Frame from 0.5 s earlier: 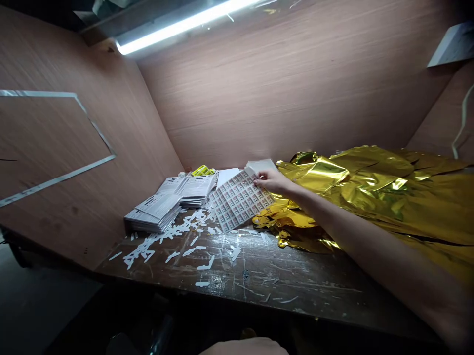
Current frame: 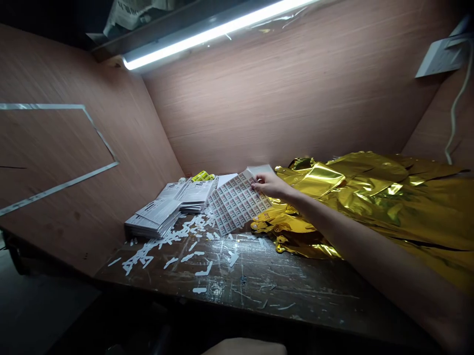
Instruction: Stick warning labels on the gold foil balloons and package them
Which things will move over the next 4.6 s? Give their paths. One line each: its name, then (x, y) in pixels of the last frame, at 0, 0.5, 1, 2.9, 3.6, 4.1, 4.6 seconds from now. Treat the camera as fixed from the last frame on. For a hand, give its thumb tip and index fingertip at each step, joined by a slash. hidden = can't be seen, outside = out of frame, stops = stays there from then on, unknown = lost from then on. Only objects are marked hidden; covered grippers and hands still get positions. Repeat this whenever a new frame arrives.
sheet of CE warning labels: (238, 202) (246, 184) (246, 159) (231, 216) (242, 196) (249, 195) (256, 195)
bunch of gold foil balloons: hidden hidden (272, 248) hidden hidden (279, 252) (281, 255)
right hand: (248, 184)/(249, 186) (256, 170)/(258, 173) (264, 149)/(267, 153) (244, 190)/(249, 195) (257, 181)/(260, 186) (265, 184)/(264, 188) (267, 182)/(267, 177)

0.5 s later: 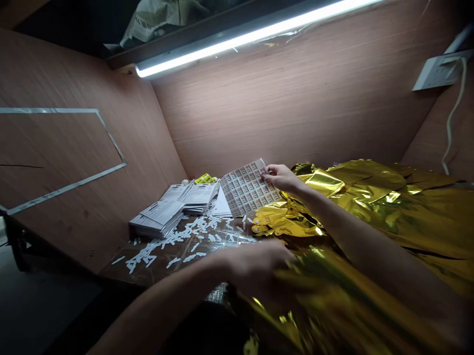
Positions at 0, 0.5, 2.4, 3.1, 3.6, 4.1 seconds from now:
sheet of CE warning labels: (249, 188) (250, 164) (234, 219) (245, 199) (252, 199) (258, 199)
bunch of gold foil balloons: hidden (273, 251) hidden hidden (280, 256) (281, 259)
right hand: (259, 175)/(260, 178) (268, 155)/(270, 160) (248, 194)/(252, 199) (259, 185)/(262, 191) (267, 189)/(266, 193) (269, 187)/(269, 182)

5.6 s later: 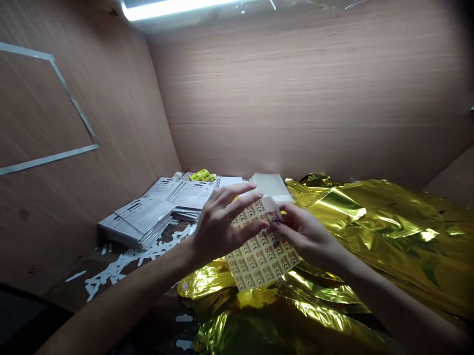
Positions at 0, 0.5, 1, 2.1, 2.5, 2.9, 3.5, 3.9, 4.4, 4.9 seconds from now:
sheet of CE warning labels: (259, 247) (256, 256) (261, 258) (269, 267) (272, 269) (264, 274) (269, 328) (267, 327) stops
left hand: (261, 220)/(259, 197) (263, 229)/(262, 225) (258, 234)/(260, 231) (260, 237)/(263, 234) (261, 237)/(265, 234) (256, 233)/(260, 235) (203, 266)/(210, 265) (203, 281)/(207, 274) (204, 283)/(197, 275) (203, 284)/(196, 276)
right hand: (272, 222)/(266, 215) (269, 233)/(262, 220) (271, 230)/(269, 233) (269, 232)/(266, 236) (268, 232)/(267, 239) (264, 235)/(273, 252) (250, 284)/(267, 294) (251, 286)/(268, 295) (248, 282)/(267, 295) (249, 281)/(267, 293)

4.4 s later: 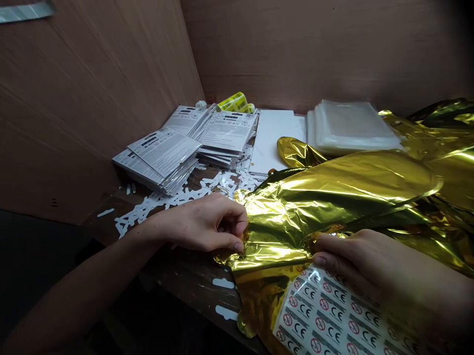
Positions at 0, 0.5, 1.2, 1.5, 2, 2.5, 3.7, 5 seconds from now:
sheet of CE warning labels: (335, 318) (335, 321) (371, 348) outside outside hidden hidden hidden
bunch of gold foil balloons: (341, 207) (341, 207) (341, 207) (341, 207) (341, 207) (341, 207) (350, 242) hidden
gold foil balloon: (293, 254) (292, 252) (295, 254) (287, 253) (297, 276) (325, 306) (319, 281) hidden
left hand: (244, 251)/(234, 239) (243, 251)/(233, 241) (241, 249)/(227, 236) (242, 238)/(218, 221) (248, 339)/(281, 326) (253, 326)/(251, 333) (313, 267)/(306, 250) unknown
right hand: (309, 258)/(332, 276) (309, 256)/(333, 273) (319, 257)/(330, 269) (329, 271)/(333, 273) (344, 277)/(343, 278) unknown

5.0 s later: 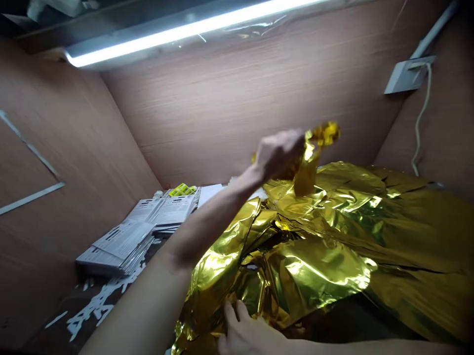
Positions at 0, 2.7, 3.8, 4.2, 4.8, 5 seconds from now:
sheet of CE warning labels: hidden hidden hidden (265, 350) (230, 342) (221, 335)

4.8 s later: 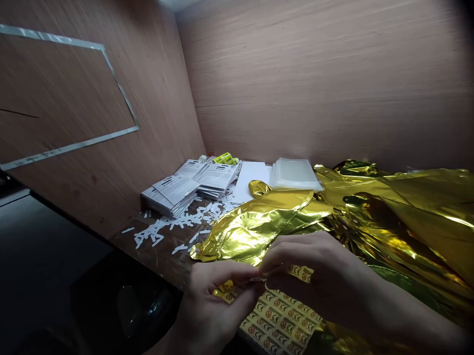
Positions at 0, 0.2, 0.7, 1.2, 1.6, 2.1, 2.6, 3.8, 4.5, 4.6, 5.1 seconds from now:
sheet of CE warning labels: (280, 316) (270, 305) (263, 281) (259, 271) (258, 277) (259, 284) (257, 289) stops
left hand: (257, 286)/(260, 274) (256, 276)/(260, 272) (251, 257)/(253, 258) (253, 254)/(255, 256) (252, 257)/(254, 260) (254, 260)/(255, 256) (253, 261)/(256, 262) (254, 263)/(256, 263) stops
right hand: (267, 283)/(263, 284) (261, 271)/(264, 270) (267, 253)/(263, 244) (265, 252)/(264, 242) (264, 254)/(264, 243) (265, 254)/(270, 247) (267, 259)/(266, 249) (270, 259)/(271, 247) (266, 257)/(269, 249) (267, 256)/(270, 250) (267, 251)/(272, 253)

